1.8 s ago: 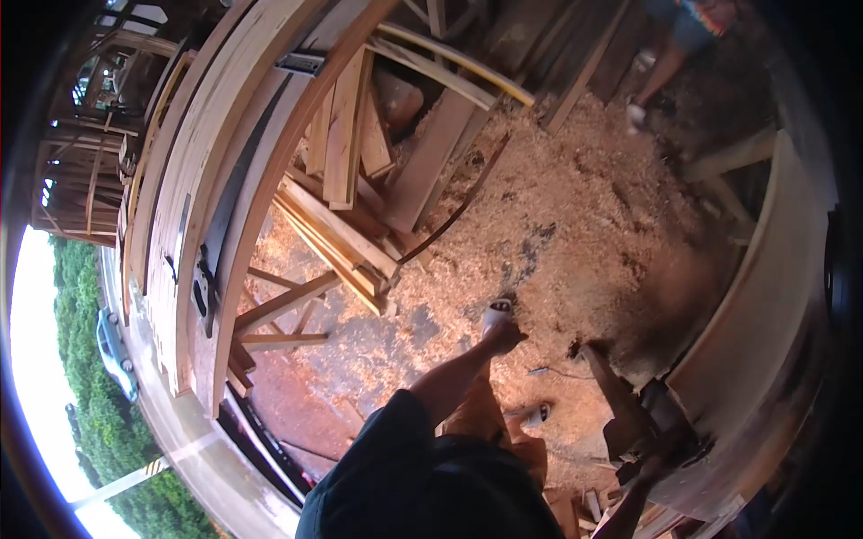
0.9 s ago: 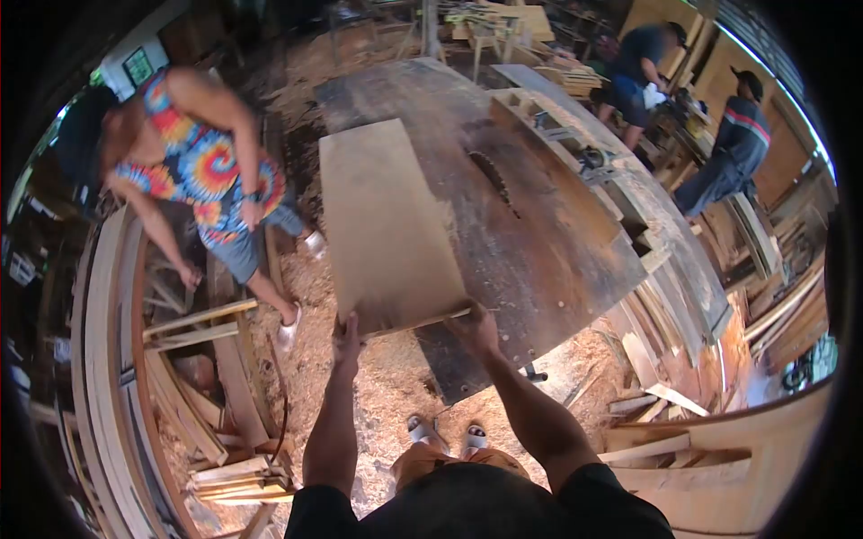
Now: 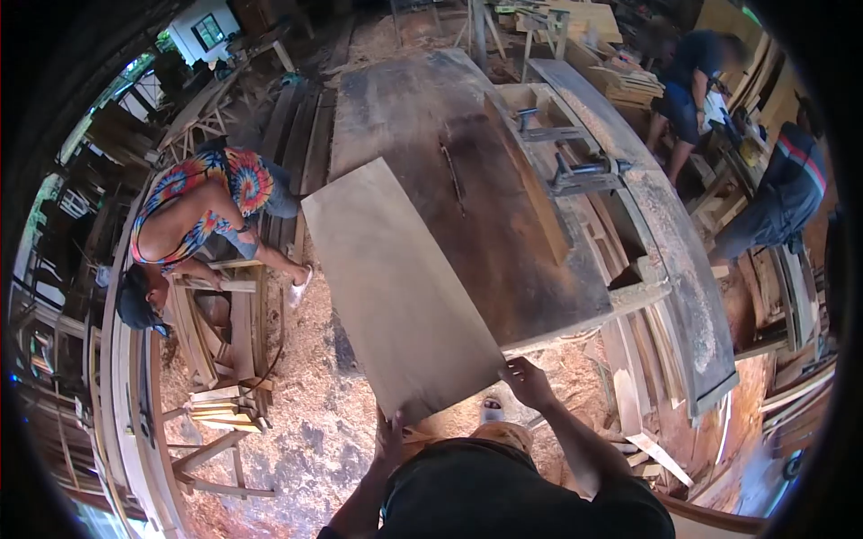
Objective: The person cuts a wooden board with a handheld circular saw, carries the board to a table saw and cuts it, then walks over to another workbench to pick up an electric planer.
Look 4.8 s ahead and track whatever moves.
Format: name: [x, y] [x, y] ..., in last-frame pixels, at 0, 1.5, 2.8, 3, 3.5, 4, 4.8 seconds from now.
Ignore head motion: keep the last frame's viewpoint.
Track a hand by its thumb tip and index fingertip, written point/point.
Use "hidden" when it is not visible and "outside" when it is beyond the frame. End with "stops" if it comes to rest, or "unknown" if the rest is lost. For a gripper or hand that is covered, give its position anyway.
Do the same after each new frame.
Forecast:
wide wooden board: [398, 290] [389, 315] [380, 301] [381, 300] [380, 305] [390, 308] [409, 345]
left hand: [397, 412]/[382, 399] [358, 440]/[356, 426] [387, 430]/[395, 430] [387, 430]/[395, 429] [370, 443]/[376, 440] [364, 418]/[356, 404] [384, 464]/[380, 449]
right hand: [500, 371]/[506, 367] [508, 424]/[506, 423] [594, 325]/[589, 331] [593, 323]/[588, 329] [580, 334]/[577, 337] [470, 400]/[474, 380] [682, 421]/[677, 428]

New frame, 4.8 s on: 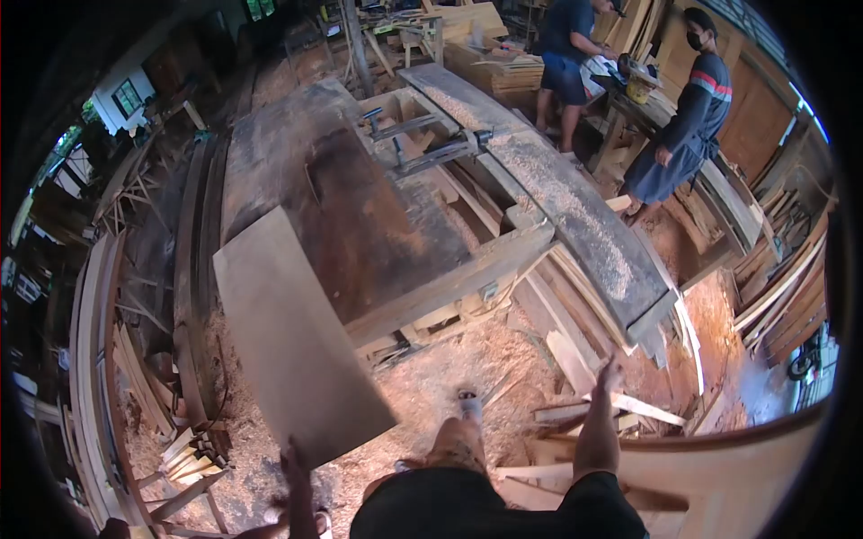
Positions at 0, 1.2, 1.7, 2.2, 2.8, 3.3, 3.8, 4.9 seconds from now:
wide wooden board: [297, 337] [290, 336] [297, 368] [312, 369] [317, 347] [315, 347] [317, 344] [305, 306]
left hand: [287, 447]/[287, 437] [311, 445]/[291, 436] [365, 494]/[304, 469] [350, 495]/[294, 458] [349, 483]/[296, 445] [349, 482]/[297, 444] [347, 481]/[297, 439] [326, 434]/[280, 395]
right hand: [615, 352]/[615, 363] [563, 322]/[567, 313] [404, 426]/[405, 401] [416, 435]/[415, 416] [421, 418]/[421, 402] [418, 417]/[419, 401] [417, 415]/[418, 398] [396, 365]/[398, 356]

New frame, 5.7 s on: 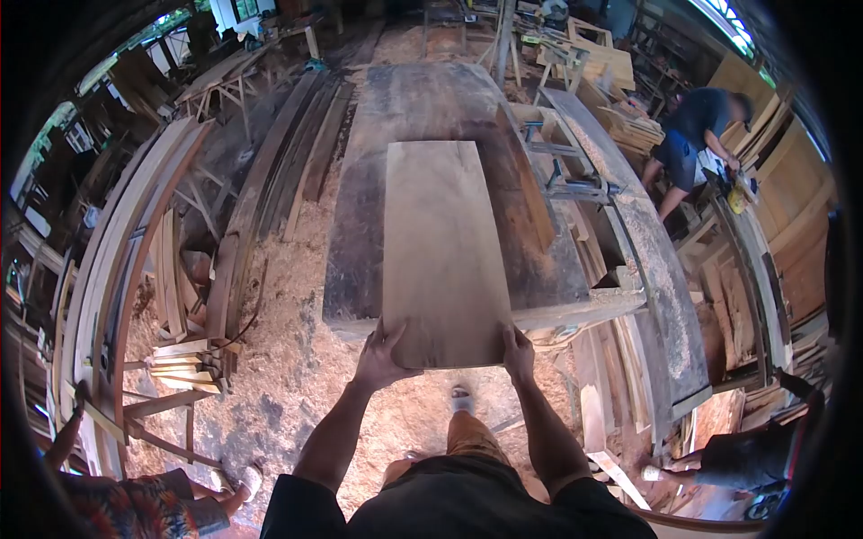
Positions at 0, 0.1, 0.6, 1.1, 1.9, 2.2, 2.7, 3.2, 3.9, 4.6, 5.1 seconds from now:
wide wooden board: [444, 249] [445, 249] [443, 231] [443, 206] [442, 177] [439, 164] [435, 143] [429, 132] [398, 119] stops
left hand: [419, 374]/[406, 320] [419, 372]/[403, 317] [416, 345]/[399, 293] [415, 300]/[398, 251] [415, 248]/[407, 218] [414, 225]/[407, 199] [414, 196]/[405, 175] [415, 175]/[406, 154] [378, 152]/[365, 136] [470, 298]/[459, 271] [463, 348]/[453, 322]
right hand: [505, 331]/[511, 322] [488, 338]/[500, 324] [422, 316]/[427, 301] [420, 270]/[426, 257] [409, 223]/[417, 211] [408, 201]/[416, 190] [408, 171]/[415, 162] [408, 154]/[415, 145] [451, 268]/[460, 250] [540, 316]/[550, 310] [579, 327]/[568, 331]

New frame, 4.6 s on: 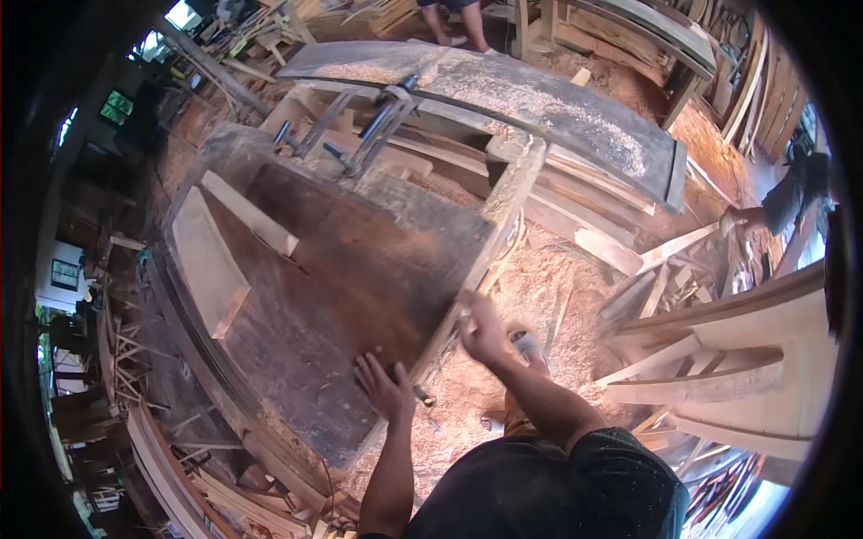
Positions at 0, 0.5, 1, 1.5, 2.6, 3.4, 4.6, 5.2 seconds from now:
wide wooden board: [208, 263] [208, 263] [208, 263] [208, 263] [208, 263] [208, 263] [192, 243] [196, 244]
left hand: [395, 364]/[363, 355] [438, 400]/[408, 393] [488, 478]/[483, 482] [429, 507]/[429, 509] [272, 489]/[278, 492] [171, 363]/[172, 365] [158, 282]/[157, 286] [152, 223]/[155, 218]
right hand: [462, 317]/[465, 298] [515, 224]/[511, 233] [514, 277]/[519, 270] [424, 483]/[426, 475] [173, 375]/[171, 364] [181, 246]/[183, 236] [162, 232]/[162, 221] [163, 238]/[164, 233]

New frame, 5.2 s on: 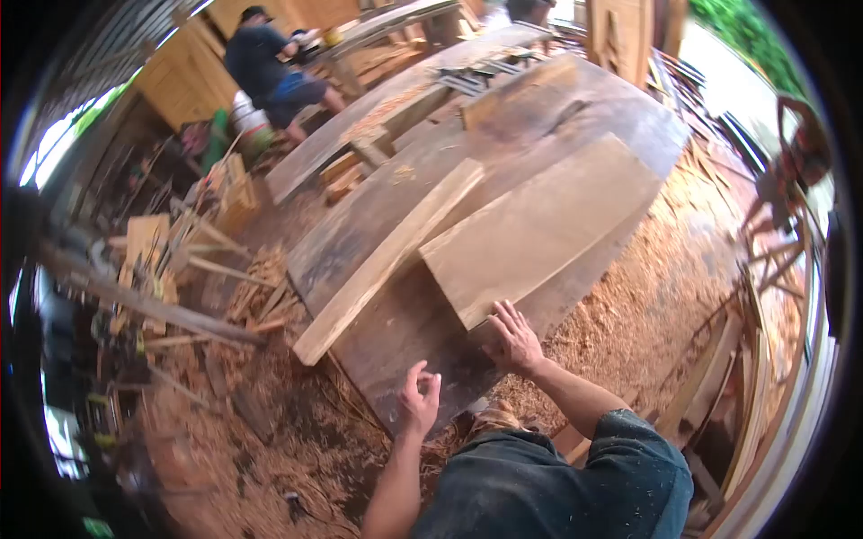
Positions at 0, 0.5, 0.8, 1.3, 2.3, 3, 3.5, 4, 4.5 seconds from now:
wide wooden board: [542, 232] [546, 226] [561, 255] [535, 341] outside outside outside outside outside
narrow wooden offcut strip: [388, 256] [388, 256] [388, 256] [393, 260] [385, 255] [444, 444] [454, 535] outside outside
left hand: [436, 379]/[426, 367] [453, 254]/[437, 235] [466, 309]/[461, 287] [333, 337]/[319, 306] [344, 342]/[331, 314] [311, 496]/[326, 482] outside outside outside
right hand: [491, 346]/[493, 315] [513, 365]/[545, 346] [531, 355]/[529, 349] [472, 468]/[486, 461] outside outside outside outside outside

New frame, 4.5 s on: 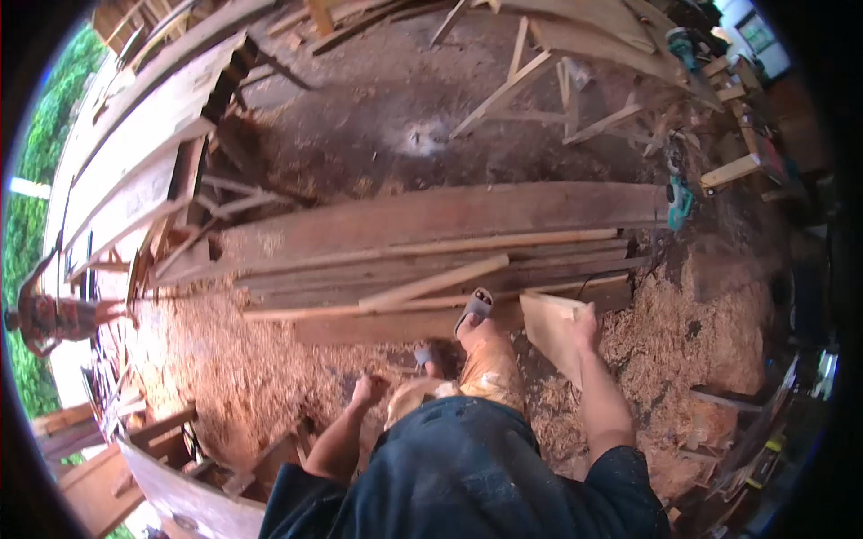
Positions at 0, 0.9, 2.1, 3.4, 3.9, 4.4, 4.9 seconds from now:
wide wooden board: [557, 333] [661, 245] [584, 69] [609, 54] stops
left hand: [389, 382]/[386, 383] [529, 273]/[528, 271] [512, 77]/[514, 89] [521, 8]/[510, 10] [661, 100]/[655, 90] [663, 154]/[649, 154] [705, 144]/[694, 140]
right hand: [568, 322]/[590, 302] [721, 265]/[725, 259] [641, 137]/[632, 143] [650, 73]/[658, 85] [648, 233]/[647, 235] [690, 246]/[687, 248] [693, 245]/[690, 250]

